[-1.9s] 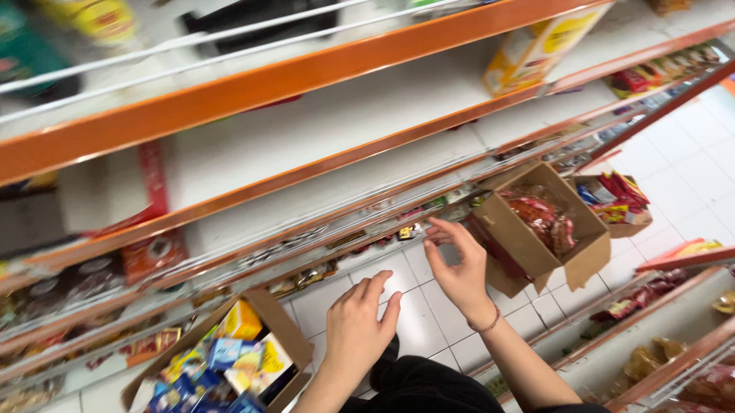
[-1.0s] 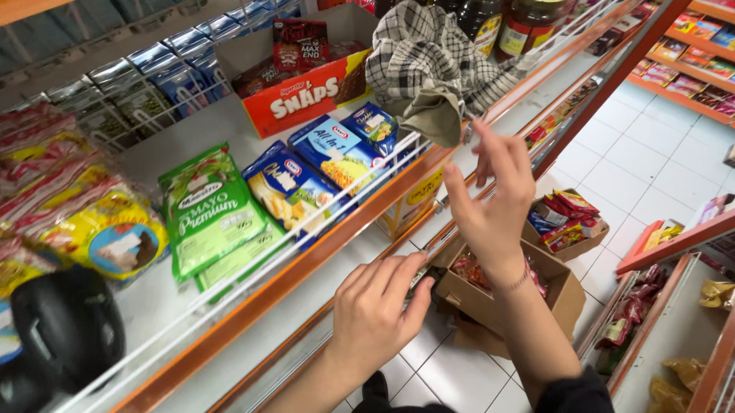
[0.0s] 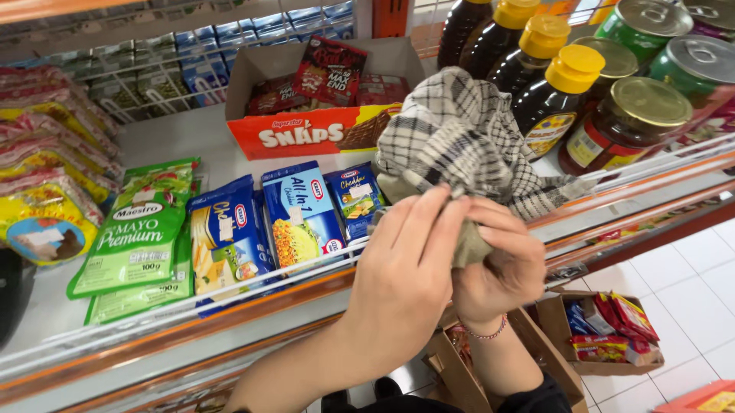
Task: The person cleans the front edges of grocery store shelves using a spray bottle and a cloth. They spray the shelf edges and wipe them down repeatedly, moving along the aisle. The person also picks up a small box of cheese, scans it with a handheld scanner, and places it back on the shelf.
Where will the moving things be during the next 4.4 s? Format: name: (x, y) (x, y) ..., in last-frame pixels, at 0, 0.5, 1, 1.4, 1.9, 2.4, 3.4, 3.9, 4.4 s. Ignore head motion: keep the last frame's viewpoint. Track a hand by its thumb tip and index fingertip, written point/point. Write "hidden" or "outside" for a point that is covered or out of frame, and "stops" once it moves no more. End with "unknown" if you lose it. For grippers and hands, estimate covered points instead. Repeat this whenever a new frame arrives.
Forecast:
olive green cloth: (469, 243) (499, 371) outside (112, 408) outside outside outside outside outside
black and white checkered cloth: (459, 143) (449, 215) (289, 310) outside outside outside outside outside hidden
black handheld barcode scanner: (11, 293) (11, 293) (11, 293) outside (66, 241) outside outside outside outside
left hand: (447, 261)/(460, 193) (474, 370)/(494, 337) outside outside outside outside outside outside outside
right hand: (462, 227)/(488, 229) (520, 268)/(516, 233) (346, 393)/(335, 367) (149, 374)/(135, 348) (92, 389)/(81, 357) (55, 395)/(65, 357) outside outside outside

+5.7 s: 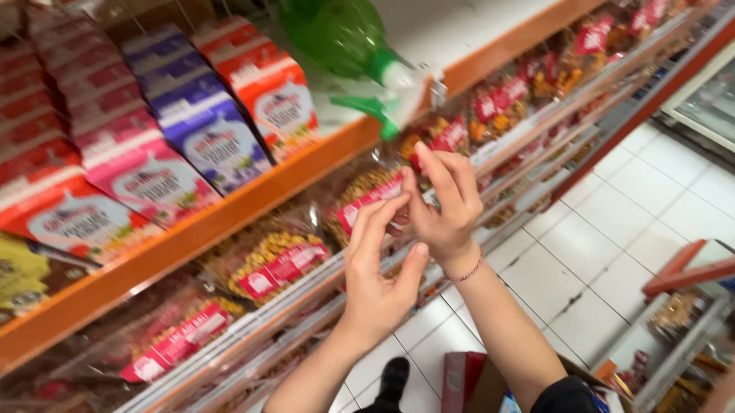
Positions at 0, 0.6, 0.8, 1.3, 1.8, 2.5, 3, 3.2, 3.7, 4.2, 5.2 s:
green spray bottle: (339, 34) (390, 126) (436, 132) (482, 402) outside outside outside outside outside hidden hidden
left hand: (419, 247)/(406, 197) (417, 312)/(403, 269) (425, 312)/(411, 278) (476, 366)/(528, 333) outside unknown
right hand: (407, 167)/(419, 144) (503, 212)/(522, 226) (577, 252)/(603, 272) outside outside outside outside outside outside outside unknown

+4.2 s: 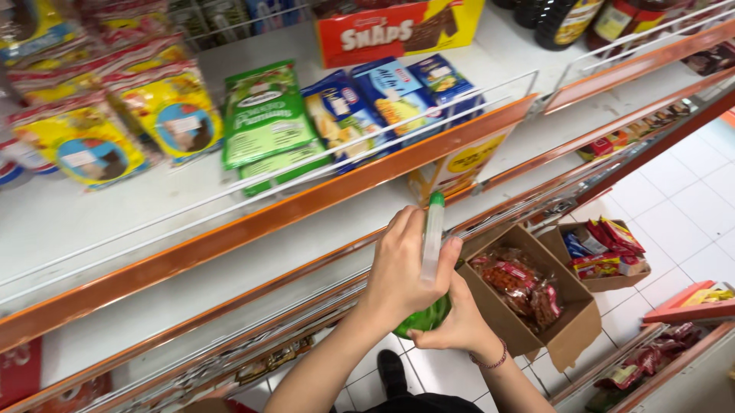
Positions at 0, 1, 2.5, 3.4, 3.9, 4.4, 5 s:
green spray bottle: (423, 310) (466, 151) outside outside outside outside outside
left hand: (456, 243)/(434, 228) outside unknown
right hand: (416, 332)/(420, 269) (441, 165)/(468, 67) outside outside outside outside outside

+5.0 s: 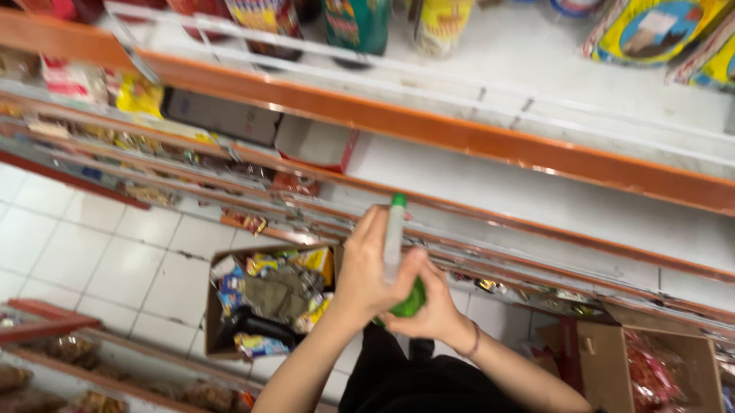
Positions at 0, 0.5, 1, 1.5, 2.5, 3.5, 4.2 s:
green spray bottle: (404, 293) (360, 280) (317, 277) (366, 295) (508, 332) (570, 350) (398, 294)
left hand: (422, 252)/(404, 216) (359, 232)/(356, 224) (285, 216)/(287, 216) (372, 242)/(361, 229) (637, 326)/(614, 297) (734, 362)/(715, 320) (400, 313)/(391, 301)
right hand: (384, 315)/(392, 266) (353, 302)/(357, 254) (295, 290)/(296, 241) (347, 303)/(355, 259) (537, 345)/(563, 311) (611, 361)/(643, 335) (401, 330)/(393, 295)

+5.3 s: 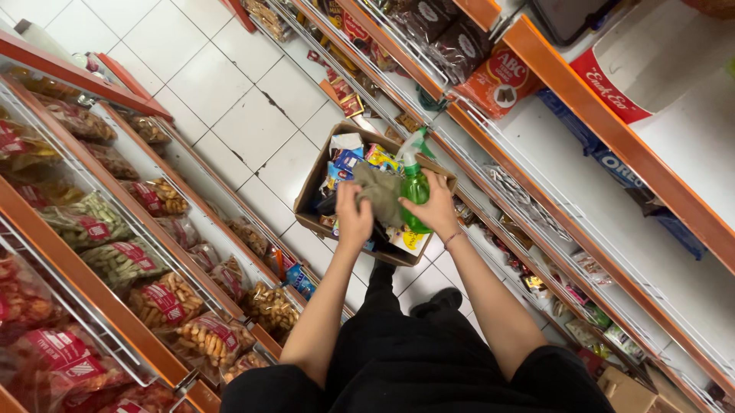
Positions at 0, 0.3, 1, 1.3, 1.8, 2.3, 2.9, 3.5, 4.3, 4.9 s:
olive green cloth: (379, 192) (329, 185) (325, 196) (335, 191) (472, 236) outside hidden hidden hidden hidden
green spray bottle: (416, 195) (392, 194) (361, 187) (371, 197) (337, 175) (337, 175) (337, 175) hidden hidden hidden
left hand: (364, 199)/(360, 190) (316, 210)/(315, 199) (303, 213)/(301, 195) (311, 208)/(313, 187) (414, 223)/(425, 206) (712, 350)/(712, 324) unknown
right hand: (401, 202)/(421, 169) (379, 207)/(393, 171) (356, 205)/(339, 171) (368, 203)/(347, 180) (492, 270)/(483, 231) outside unknown

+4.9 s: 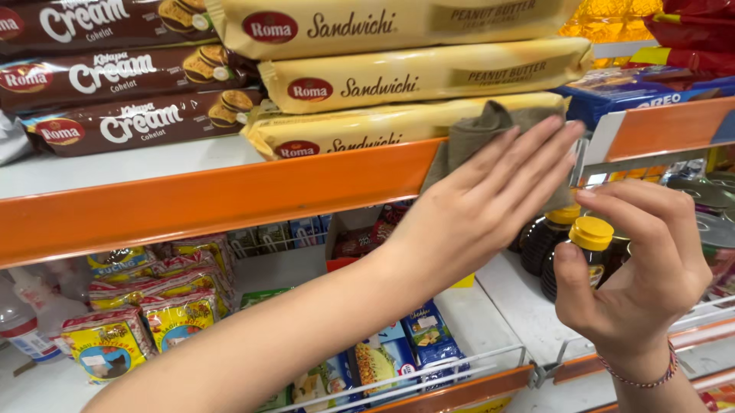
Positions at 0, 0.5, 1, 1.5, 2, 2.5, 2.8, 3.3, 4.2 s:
olive green cloth: (500, 149) (374, 181) (433, 170) (209, 187) (412, 170) (404, 172) (224, 187) outside (9, 204)
left hand: (515, 206)/(564, 141) (384, 217)/(407, 151) (438, 220)/(482, 175) (250, 234)/(233, 164) (433, 195)/(441, 140) (416, 216)/(452, 163) (250, 233)/(281, 181) outside (37, 241)/(15, 162)
right hand: (568, 230)/(590, 200) (555, 227)/(571, 192) (534, 186)/(539, 158) (467, 193)/(490, 147) (483, 184)/(521, 157) (487, 207)/(524, 156) (360, 234)/(343, 182) (196, 221)/(162, 147) (159, 239)/(110, 169)

